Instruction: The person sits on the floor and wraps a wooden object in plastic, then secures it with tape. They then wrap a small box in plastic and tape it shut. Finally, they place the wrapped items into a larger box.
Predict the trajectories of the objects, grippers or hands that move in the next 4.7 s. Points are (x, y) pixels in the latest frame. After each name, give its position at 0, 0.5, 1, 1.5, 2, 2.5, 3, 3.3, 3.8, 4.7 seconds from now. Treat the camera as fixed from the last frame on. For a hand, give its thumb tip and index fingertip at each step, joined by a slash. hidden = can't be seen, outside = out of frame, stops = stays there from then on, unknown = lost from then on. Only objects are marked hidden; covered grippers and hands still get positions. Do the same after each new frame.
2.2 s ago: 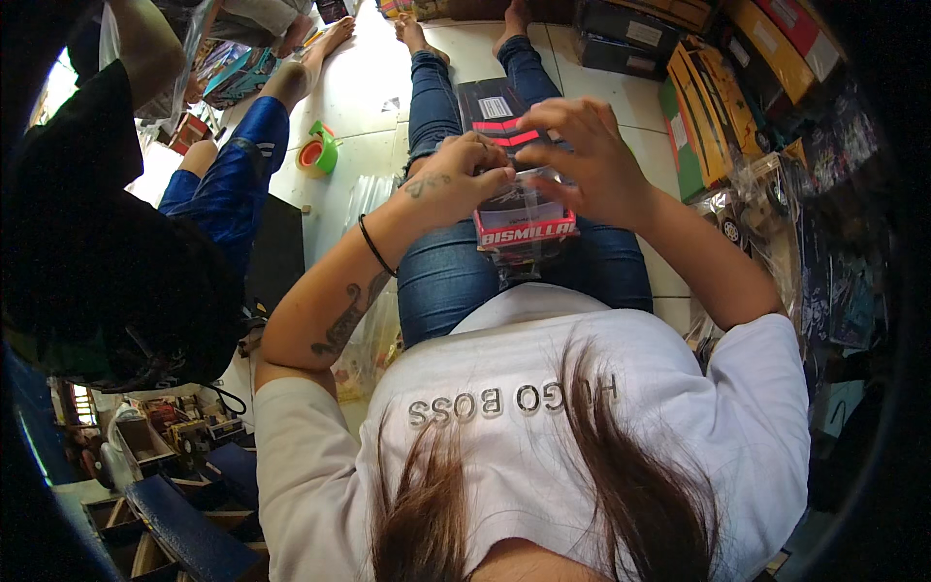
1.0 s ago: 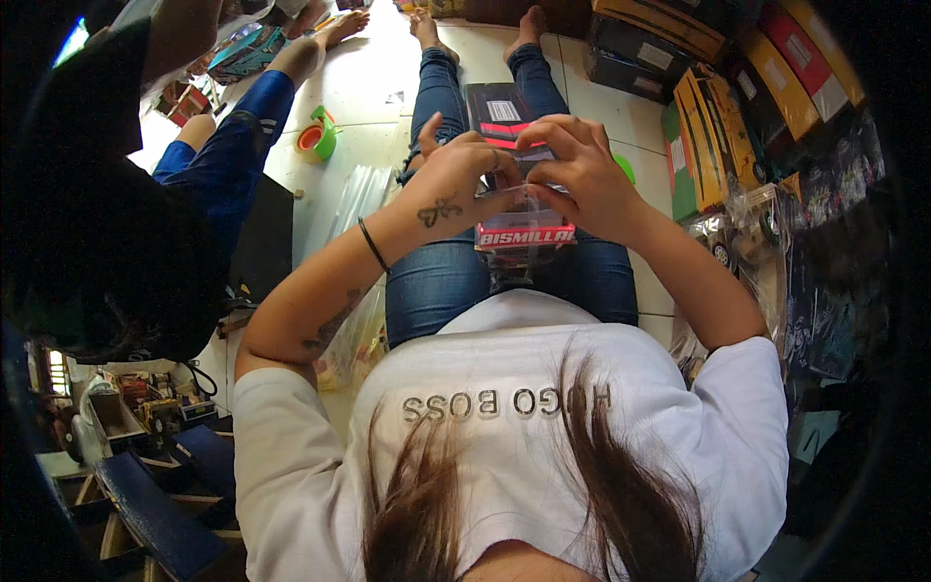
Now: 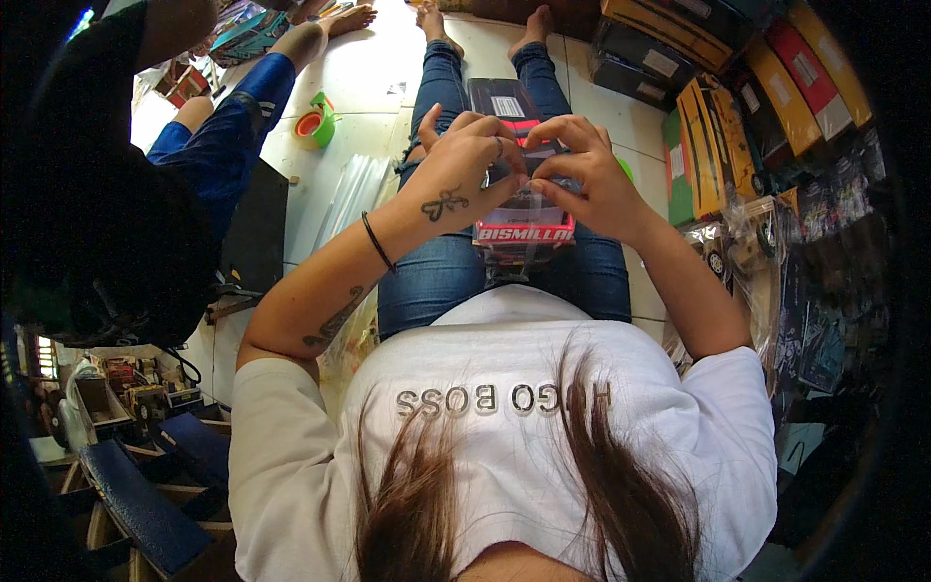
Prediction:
plastic-wrapped black and red toy bus: (515, 166) (515, 165) (516, 168) (515, 167) (515, 166) (513, 166) (514, 165) (517, 164) (513, 164) (533, 105)
left hand: (516, 182)/(515, 176) (523, 183)/(515, 177) (519, 193)/(516, 182) (500, 196)/(496, 187) (513, 187)/(509, 179) (518, 185)/(516, 180) (513, 192)/(514, 181) (514, 191)/(513, 182) (471, 188)/(474, 160) (568, 183)/(568, 111)
right hand: (537, 192)/(540, 184) (540, 200)/(538, 179) (543, 195)/(543, 179) (538, 195)/(542, 188) (537, 194)/(541, 188) (537, 198)/(537, 181) (531, 192)/(537, 181) (569, 185)/(577, 176) (542, 191)/(548, 187) (605, 59)/(560, 64)

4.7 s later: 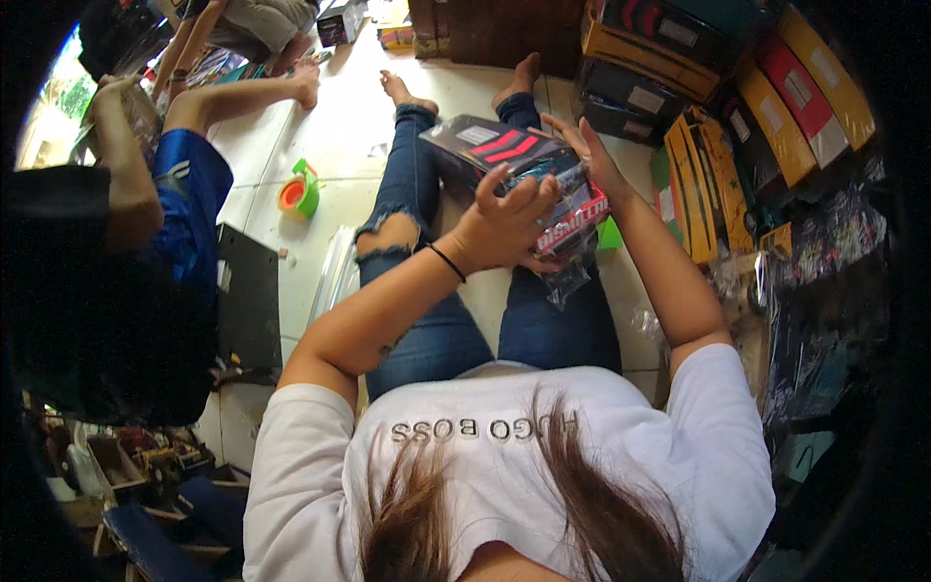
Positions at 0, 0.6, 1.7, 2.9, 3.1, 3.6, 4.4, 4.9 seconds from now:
plastic-wrapped black and red toy bus: (512, 182) (513, 156) (499, 166) (512, 169) (513, 171) (510, 166) (514, 176) (546, 143)
green and orange tape dispenser: (607, 236) (600, 247) (566, 141) (623, 284) (622, 274) (599, 258) (607, 262) (615, 256)
left hand: (550, 265)/(548, 190) (567, 236)/(559, 173) (563, 245)/(558, 191) (565, 248)/(552, 193) (564, 249)/(550, 209) (548, 247)/(569, 221) (465, 215)/(546, 142) (504, 180)/(507, 70)
right hand: (587, 122)/(539, 126) (599, 231)/(610, 216) (573, 124)/(570, 105) (638, 315)/(641, 268) (632, 305)/(634, 262) (613, 283)/(610, 250) (615, 263)/(627, 250) (665, 221)/(641, 162)

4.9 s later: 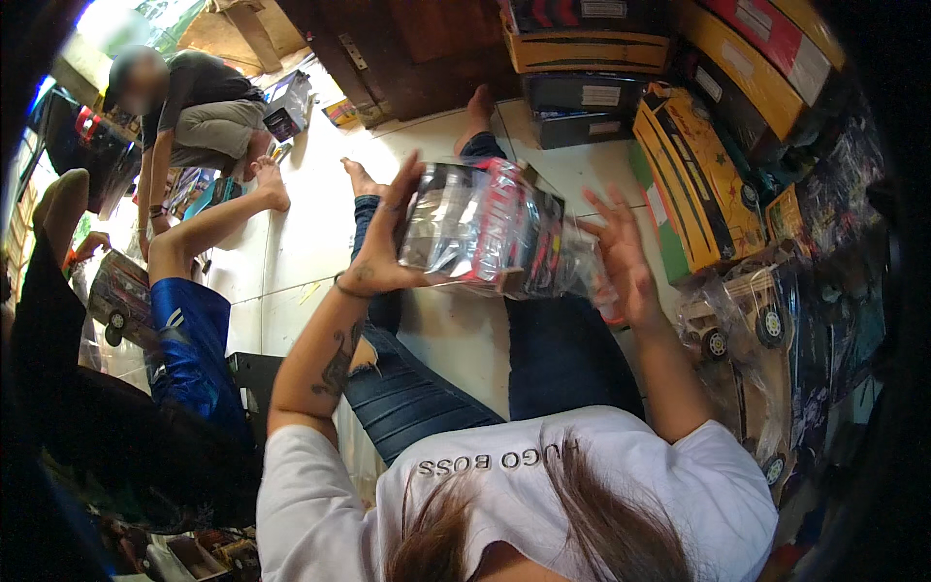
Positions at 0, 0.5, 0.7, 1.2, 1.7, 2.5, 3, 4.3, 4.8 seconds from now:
plastic-wrapped black and red toy bus: (480, 226) (397, 259) (391, 268) (392, 270) (393, 274) (403, 279) (429, 242) (692, 134) (715, 151)
left hand: (446, 285)/(417, 157) (363, 335)/(308, 230) (362, 339)/(307, 236) (361, 334)/(309, 238) (360, 325)/(317, 239) (385, 349)/(317, 248) (429, 334)/(423, 314) (640, 81)/(655, 100) (693, 105)/(665, 121)
right hand: (631, 275)/(597, 199) (479, 276)/(478, 258) (480, 303)/(462, 283) (491, 325)/(465, 298) (488, 324)/(471, 295) (507, 338)/(519, 198) (471, 331)/(469, 263) (510, 337)/(504, 322) (509, 353)/(499, 333)

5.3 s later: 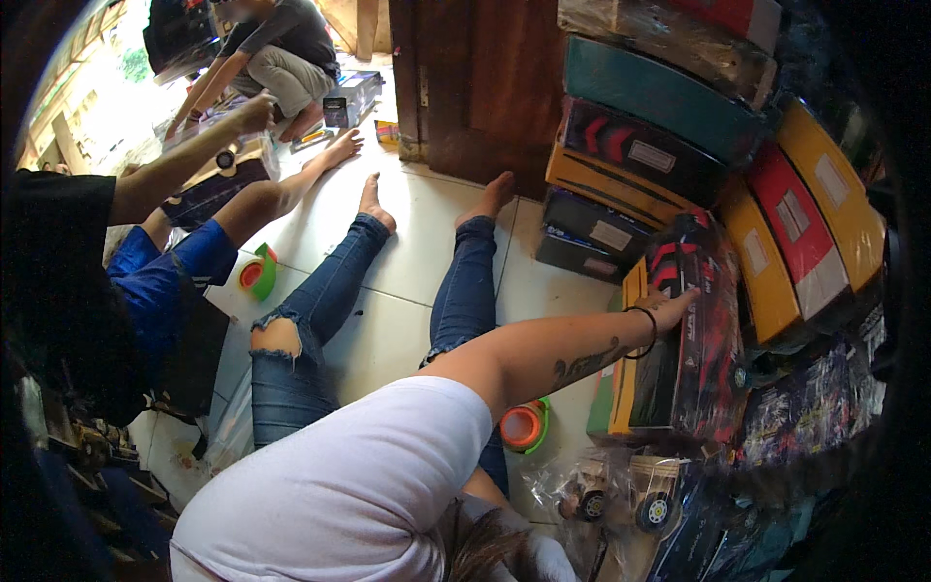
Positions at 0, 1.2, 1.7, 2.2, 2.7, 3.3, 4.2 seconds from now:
left hand: (691, 293)/(647, 290) (354, 305)/(351, 277) (326, 302)/(318, 290) (327, 302)/(318, 293) (291, 366)/(282, 337) (280, 424)/(286, 405) (289, 406)/(249, 364)
right hand: (421, 438)/(420, 416) (429, 403)/(423, 388) (228, 521)/(124, 396) (110, 453)/(78, 431) (421, 308)/(435, 262) (453, 398)/(463, 357) (534, 416)/(593, 387)

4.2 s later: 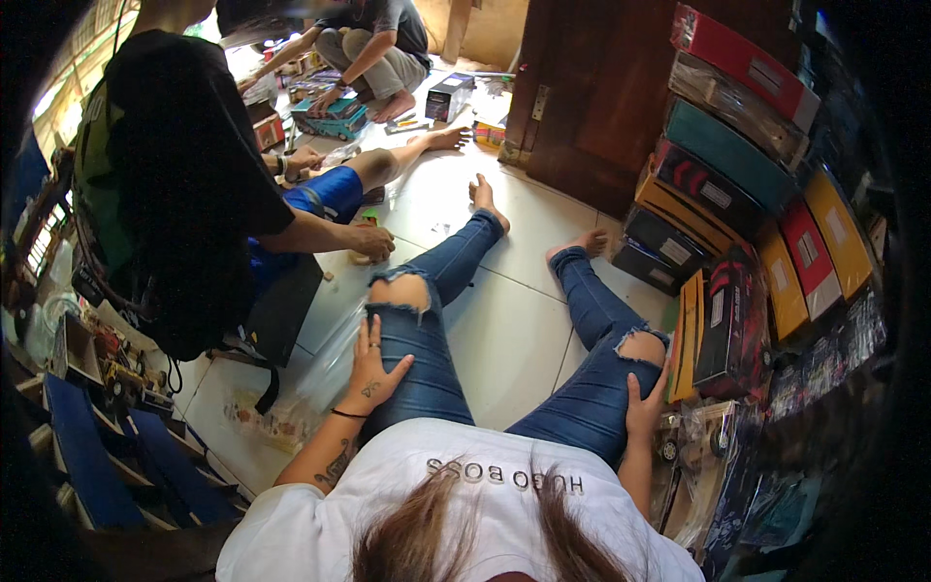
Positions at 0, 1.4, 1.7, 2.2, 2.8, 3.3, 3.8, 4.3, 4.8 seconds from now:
left hand: (410, 359)/(372, 315) (476, 271)/(492, 278) (467, 251)/(473, 242) (491, 328)/(493, 310) (504, 345)/(507, 332) (466, 327)/(452, 313) (420, 281)/(411, 282) (422, 286)/(407, 289) (425, 286)/(411, 291)
right hand: (630, 374)/(669, 357) (536, 372)/(548, 341) (533, 373)/(543, 345) (584, 356)/(605, 333) (612, 365)/(628, 366) (601, 377)/(628, 367) (639, 279)/(678, 252) (679, 152)/(695, 119) unknown

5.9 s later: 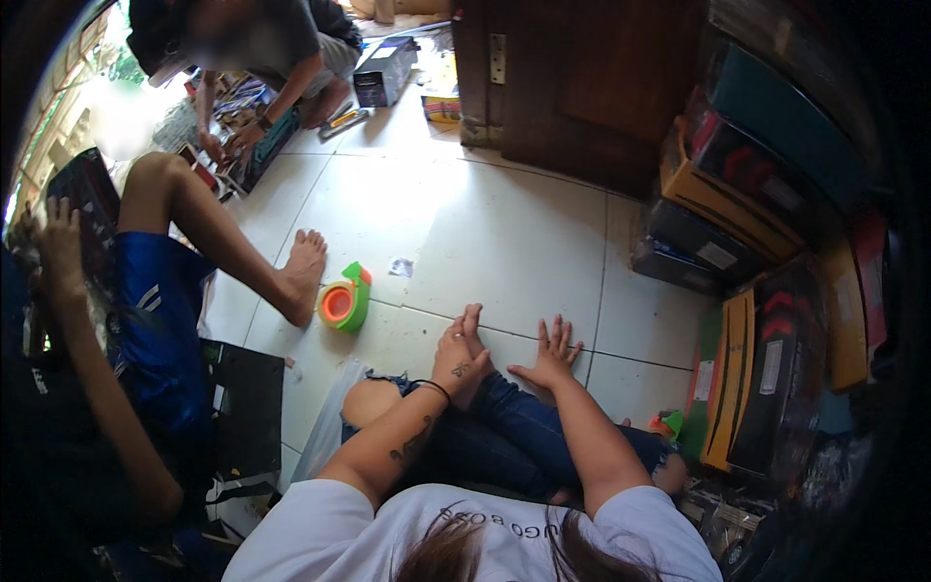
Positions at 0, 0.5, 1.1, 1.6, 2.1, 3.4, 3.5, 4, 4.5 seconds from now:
left hand: (487, 354)/(460, 314) (469, 321)/(456, 305) (477, 331)/(459, 312) (477, 372)/(464, 344) (478, 410)/(472, 393) (490, 425)/(482, 408) stops
right hand: (508, 373)/(545, 320) (571, 296)/(591, 258) (632, 428)/(661, 402) (564, 512)/(587, 489) unknown

